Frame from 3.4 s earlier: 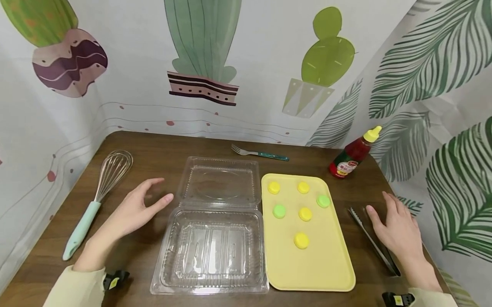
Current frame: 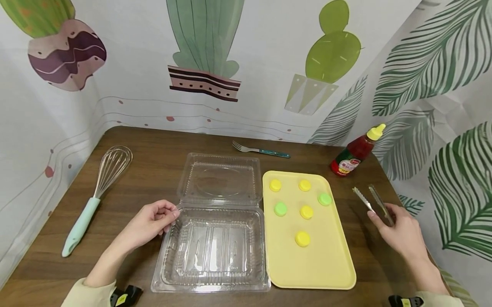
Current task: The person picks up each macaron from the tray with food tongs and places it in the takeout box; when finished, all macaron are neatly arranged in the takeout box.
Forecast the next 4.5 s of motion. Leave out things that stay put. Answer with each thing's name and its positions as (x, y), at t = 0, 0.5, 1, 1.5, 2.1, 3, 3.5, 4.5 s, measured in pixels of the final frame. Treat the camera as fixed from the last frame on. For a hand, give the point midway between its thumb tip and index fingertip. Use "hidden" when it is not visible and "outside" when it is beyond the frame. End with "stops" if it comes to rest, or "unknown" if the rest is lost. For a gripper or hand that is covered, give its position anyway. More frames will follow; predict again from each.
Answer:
metal food tongs: (380, 211) (370, 199) (352, 200) (345, 205) (345, 205) (342, 202) (333, 197) (284, 197)
green macaron: (325, 199) (325, 199) (325, 199) (325, 199) (325, 199) (324, 195) (313, 190) (260, 193)
right hand: (380, 210) (371, 200) (356, 203) (349, 208) (347, 210) (345, 207) (335, 203) (286, 202)

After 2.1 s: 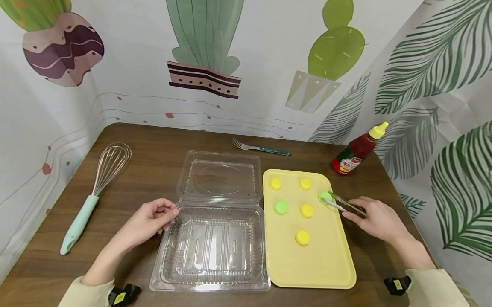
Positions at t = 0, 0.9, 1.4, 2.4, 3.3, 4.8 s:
metal food tongs: (346, 205) (343, 201) (334, 197) (285, 196) (230, 213) (215, 227)
green macaron: (326, 198) (325, 194) (314, 189) (260, 192) (206, 214) (194, 227)
right hand: (348, 210) (346, 206) (336, 202) (287, 201) (233, 217) (217, 228)

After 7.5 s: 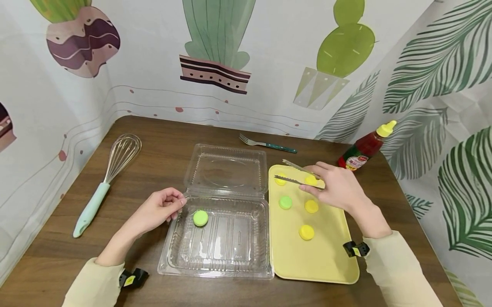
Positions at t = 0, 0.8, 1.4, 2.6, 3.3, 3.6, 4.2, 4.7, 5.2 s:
metal food tongs: (301, 175) (327, 177) (329, 184) (327, 187) (328, 187) (328, 187) (321, 180) (302, 178) (282, 183)
yellow macaron: (311, 180) (311, 180) (311, 180) (311, 180) (311, 180) (311, 180) (303, 173) (282, 172) (261, 179)
right hand: (304, 180) (331, 181) (333, 187) (332, 191) (333, 192) (332, 192) (325, 187) (308, 184) (289, 189)

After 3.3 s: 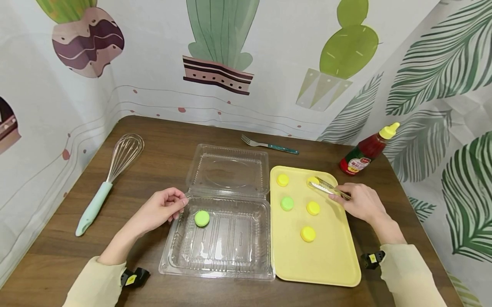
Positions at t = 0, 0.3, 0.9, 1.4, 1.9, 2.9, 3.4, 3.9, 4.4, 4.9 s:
metal food tongs: (330, 188) (330, 188) (323, 182) (304, 179) (284, 184) (243, 206) (228, 219) (219, 233) (216, 240) (216, 241)
yellow macaron: (313, 182) (313, 181) (305, 175) (284, 173) (263, 180) (220, 205) (206, 221) (199, 236) (196, 245) (195, 245)
right hand: (335, 193) (335, 194) (327, 188) (310, 186) (291, 190) (248, 209) (234, 222) (225, 234) (224, 242) (225, 244)

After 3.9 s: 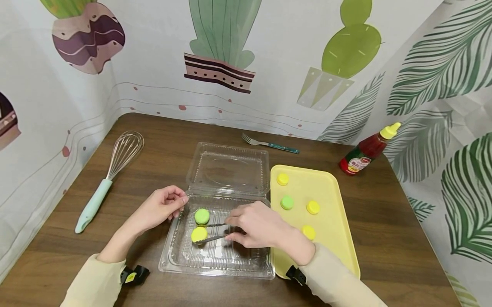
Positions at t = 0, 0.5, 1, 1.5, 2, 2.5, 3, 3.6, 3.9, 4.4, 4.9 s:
metal food tongs: (220, 231) (217, 239) (216, 240) (218, 239) (220, 233) (230, 226) (247, 217) (279, 206) (298, 203) (322, 206) (332, 211)
yellow macaron: (199, 235) (196, 243) stops
right hand: (226, 232) (224, 241) (225, 242) (224, 241) (226, 235) (236, 228) (251, 219) (285, 211) (303, 208) (327, 212) (336, 214)

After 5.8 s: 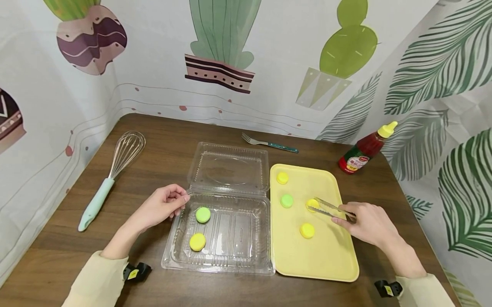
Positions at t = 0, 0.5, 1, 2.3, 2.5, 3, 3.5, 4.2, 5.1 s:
metal food tongs: (333, 211) (333, 211) (332, 212) (325, 200) (322, 199) (306, 194) (284, 194) (260, 203) (248, 211)
yellow macaron: (313, 205) (313, 204) (312, 204) (305, 194) (301, 193) (284, 190) (261, 192) (238, 203) (226, 212)
right hand: (337, 216) (337, 218) (338, 219) (332, 208) (329, 205) (312, 200) (291, 200) (265, 205) (253, 215)

